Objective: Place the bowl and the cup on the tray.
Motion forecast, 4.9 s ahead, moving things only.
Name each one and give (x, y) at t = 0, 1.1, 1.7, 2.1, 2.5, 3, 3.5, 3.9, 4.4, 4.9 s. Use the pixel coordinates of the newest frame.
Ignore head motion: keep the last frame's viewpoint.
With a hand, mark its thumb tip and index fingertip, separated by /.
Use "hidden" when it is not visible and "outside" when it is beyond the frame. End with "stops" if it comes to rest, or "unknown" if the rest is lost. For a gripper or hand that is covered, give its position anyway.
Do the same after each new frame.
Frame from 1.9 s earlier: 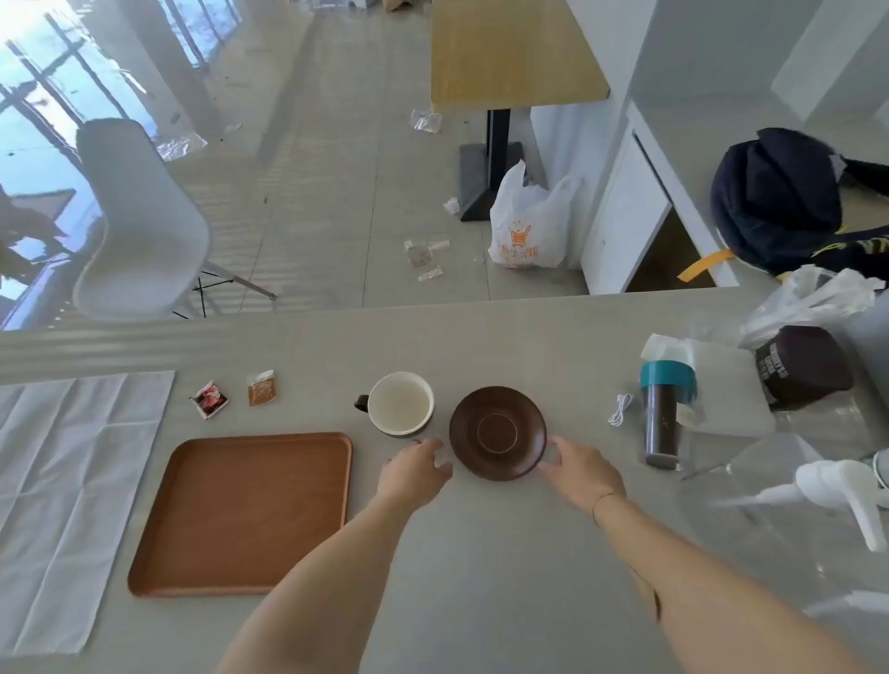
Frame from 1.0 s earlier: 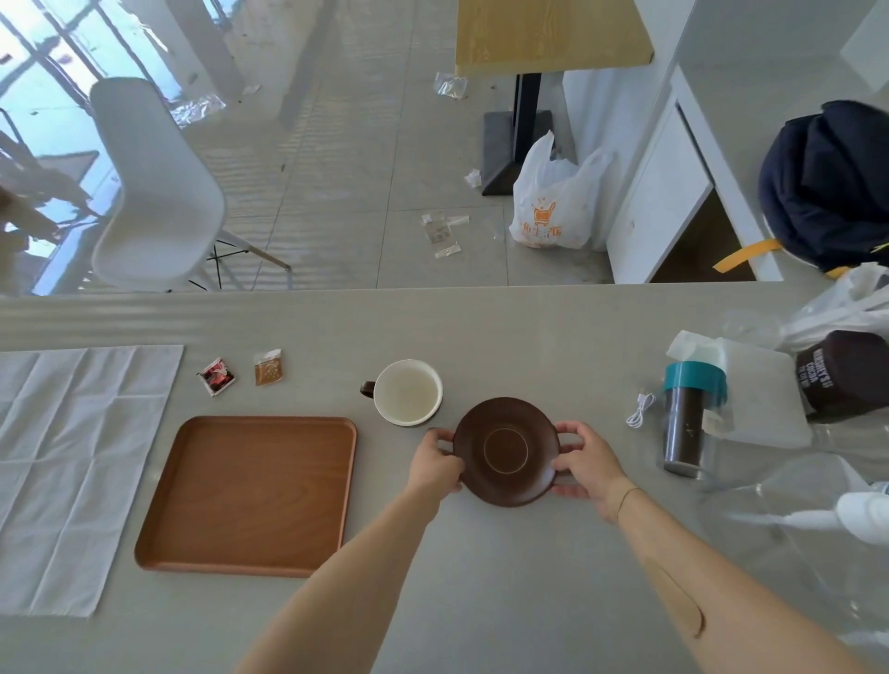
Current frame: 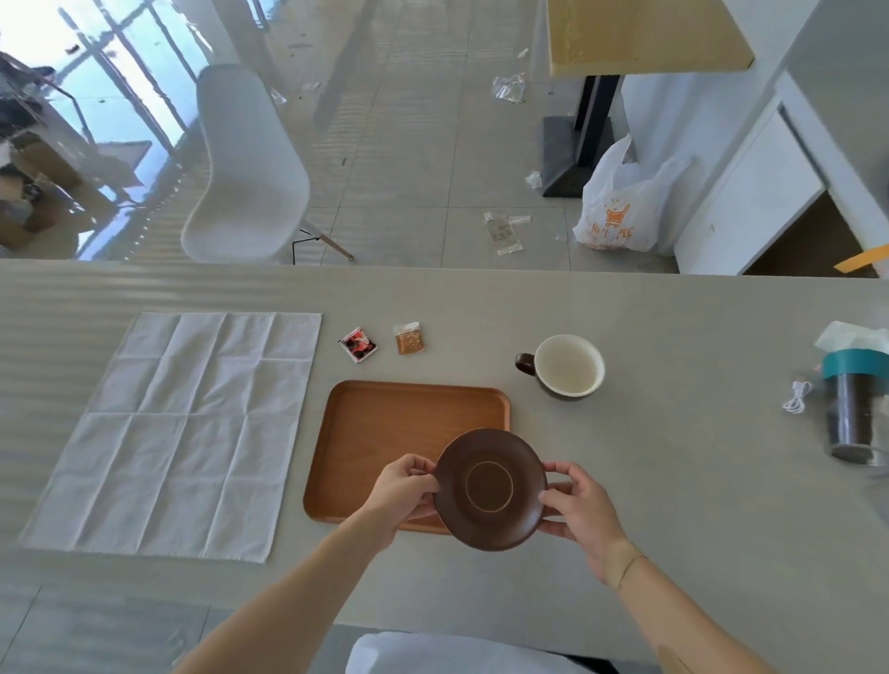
brown saucer: (489, 488) (464, 462) stops
brown cup with white interior: (568, 367) (568, 367) (568, 367) (568, 367) (570, 366) (569, 368) (540, 358) (476, 405) (462, 446) (463, 449)
left hand: (434, 489)/(434, 476) (415, 463)/(419, 443) (415, 464)/(419, 443) (445, 414)/(449, 412) (528, 364)/(531, 362) (526, 362)/(524, 372) (497, 361)/(492, 375) (434, 405)/(425, 423) (417, 451)/(403, 467) (423, 450)/(424, 462)
right hand: (541, 497)/(536, 472) (513, 470)/(509, 444) (510, 468)/(508, 444) (558, 470)/(576, 448) (551, 474)/(587, 441) stops

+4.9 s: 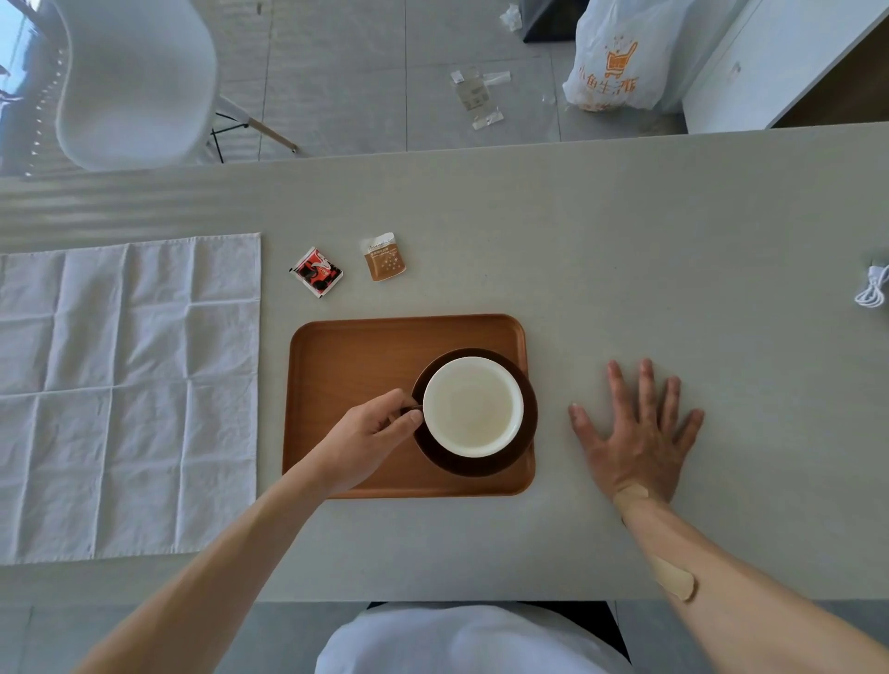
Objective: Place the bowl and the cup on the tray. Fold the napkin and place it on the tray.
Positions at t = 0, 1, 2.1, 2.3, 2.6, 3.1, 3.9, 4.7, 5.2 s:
white cloth napkin: (114, 389) (114, 389) (114, 389) (114, 389) (114, 389) (114, 389) (114, 389) (123, 435) (106, 445)
left hand: (421, 410)/(424, 427) (419, 409)/(421, 411) (391, 566)/(385, 539) (352, 645)/(344, 611) outside outside outside outside outside
right hand: (580, 408)/(619, 367) (582, 407)/(621, 366) (576, 577)/(573, 541) (542, 640)/(537, 602) outside/(435, 646) outside/(246, 649) (193, 633)/(200, 538) (242, 608)/(229, 601) (195, 521)/(189, 530)

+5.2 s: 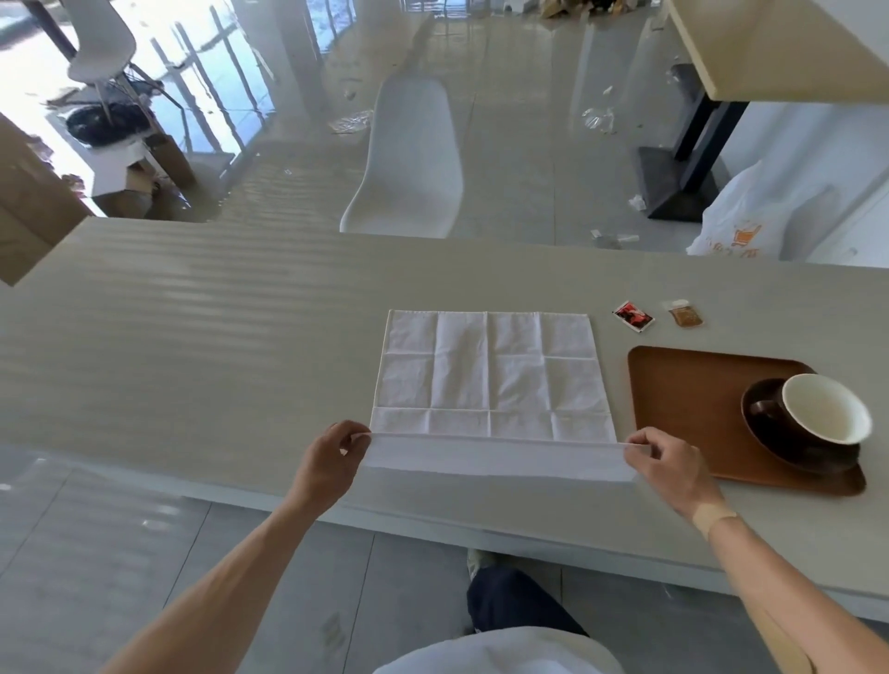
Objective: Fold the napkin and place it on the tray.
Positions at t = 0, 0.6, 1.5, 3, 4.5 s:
white cloth napkin: (492, 406) (494, 373) (489, 374) (484, 359) (484, 359)
left hand: (364, 439)/(368, 442) (378, 334)/(382, 333) (390, 313)/(391, 319) (443, 404)/(427, 377) (441, 338)/(432, 316)
right hand: (623, 452)/(624, 457) (602, 342)/(605, 342) (581, 317)/(585, 320) (540, 388)/(560, 364) (525, 335)/(536, 315)

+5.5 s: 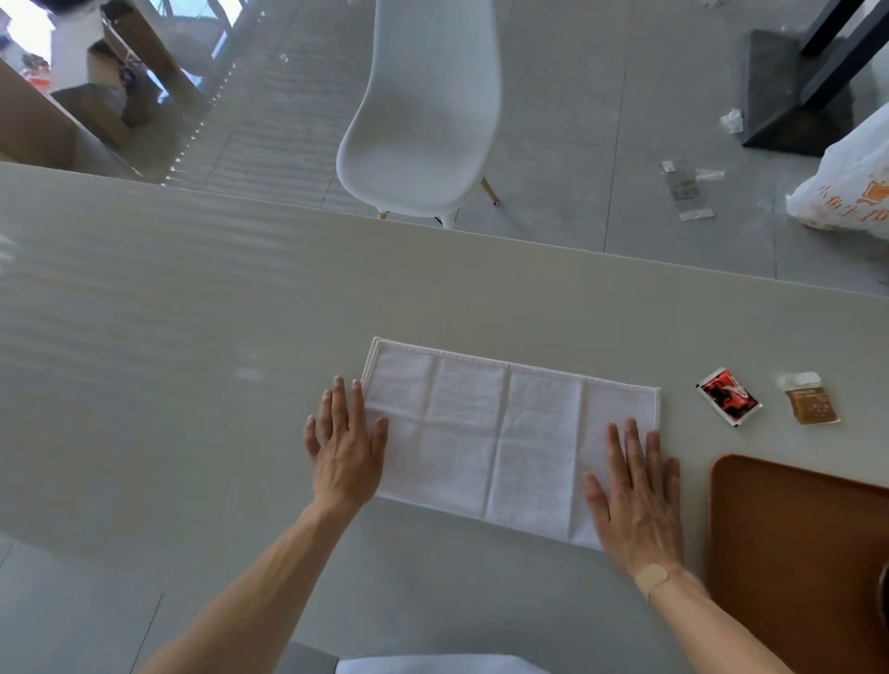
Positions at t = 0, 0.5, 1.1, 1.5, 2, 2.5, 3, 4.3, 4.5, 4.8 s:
white cloth napkin: (499, 439) (499, 439) (496, 435) (495, 438) (469, 441) (526, 462) (551, 457) (542, 453) stops
left hand: (379, 424)/(352, 390) (398, 481)/(376, 434) (373, 414)/(355, 395) (367, 386)/(362, 401) (349, 367)/(337, 382) (503, 422)/(489, 423) (608, 460)/(601, 458) (541, 475)/(551, 440) (538, 469)/(540, 427) (513, 463)/(507, 417)
right hand: (593, 481)/(618, 435) (574, 541)/(601, 490) (603, 536)/(647, 485) (613, 543)/(645, 483) (597, 538)/(625, 492) (607, 543)/(631, 494) (609, 540)/(631, 491) (554, 478)/(566, 435) stops

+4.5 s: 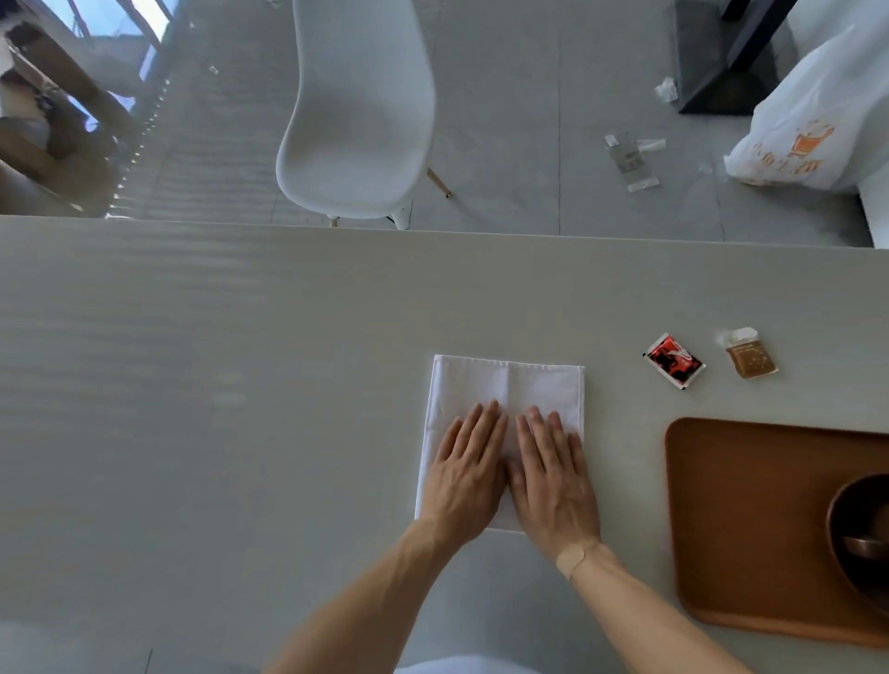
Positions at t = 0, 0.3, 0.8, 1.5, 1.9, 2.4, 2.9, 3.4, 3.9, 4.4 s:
white cloth napkin: (503, 442) (503, 442) (503, 442) (503, 442) (503, 442) (503, 442) (503, 442) (501, 447) (501, 461) (499, 500)
left hand: (500, 458)/(499, 417) (476, 456)/(465, 411) (494, 423)/(484, 381) (464, 390)/(443, 345) (493, 479)/(485, 432) (443, 484)/(429, 434) (446, 381)/(443, 357) (442, 363)/(446, 357) (433, 393)/(436, 389) (422, 469)/(423, 464)
right hand: (519, 461)/(530, 421) (519, 466)/(532, 420) (520, 422)/(531, 379) (532, 400)/(560, 354) (507, 487)/(525, 437) (537, 493)/(555, 440) (547, 403)/(556, 353) (548, 395)/(553, 366) (563, 404)/(562, 392) (567, 486)/(568, 478)

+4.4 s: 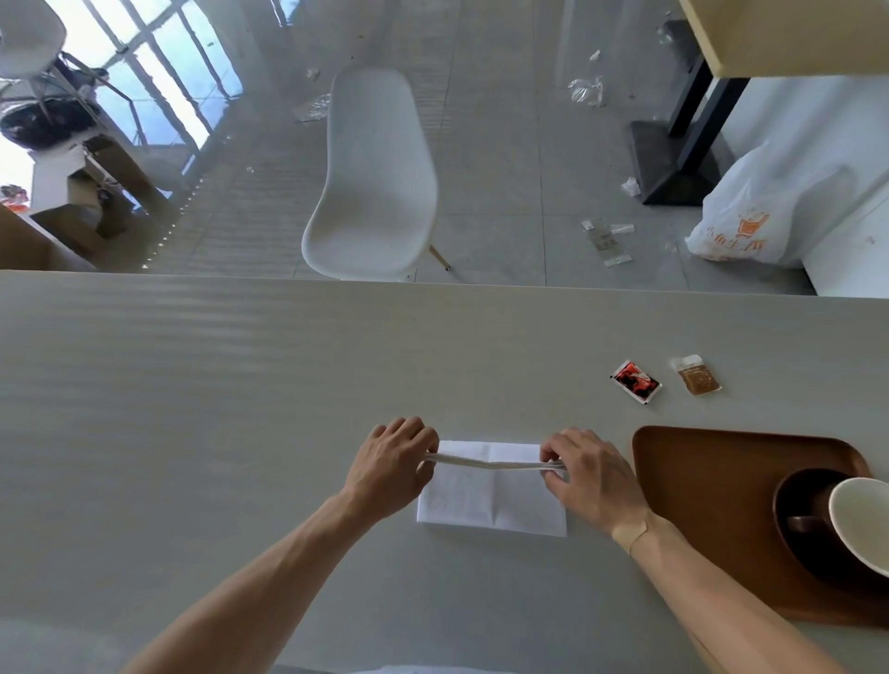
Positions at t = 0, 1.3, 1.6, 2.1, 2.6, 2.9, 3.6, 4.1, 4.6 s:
white cloth napkin: (492, 485) (489, 494) (489, 497) (489, 497) (489, 497) (489, 497) (489, 497) (489, 497) (480, 507)
left hand: (427, 461)/(428, 455) (439, 538)/(429, 529) (470, 486)/(468, 455) (491, 487)/(479, 449) (450, 492)/(439, 452) (475, 489)/(468, 451) (449, 499)/(437, 456) (443, 494)/(433, 442) (421, 516)/(417, 499)
right hand: (549, 474)/(549, 466) (533, 527)/(542, 521) (508, 485)/(507, 457) (504, 483)/(503, 444) (528, 485)/(538, 447) (501, 488)/(503, 449) (527, 490)/(537, 458) (550, 511)/(565, 463) (545, 529)/(566, 483)

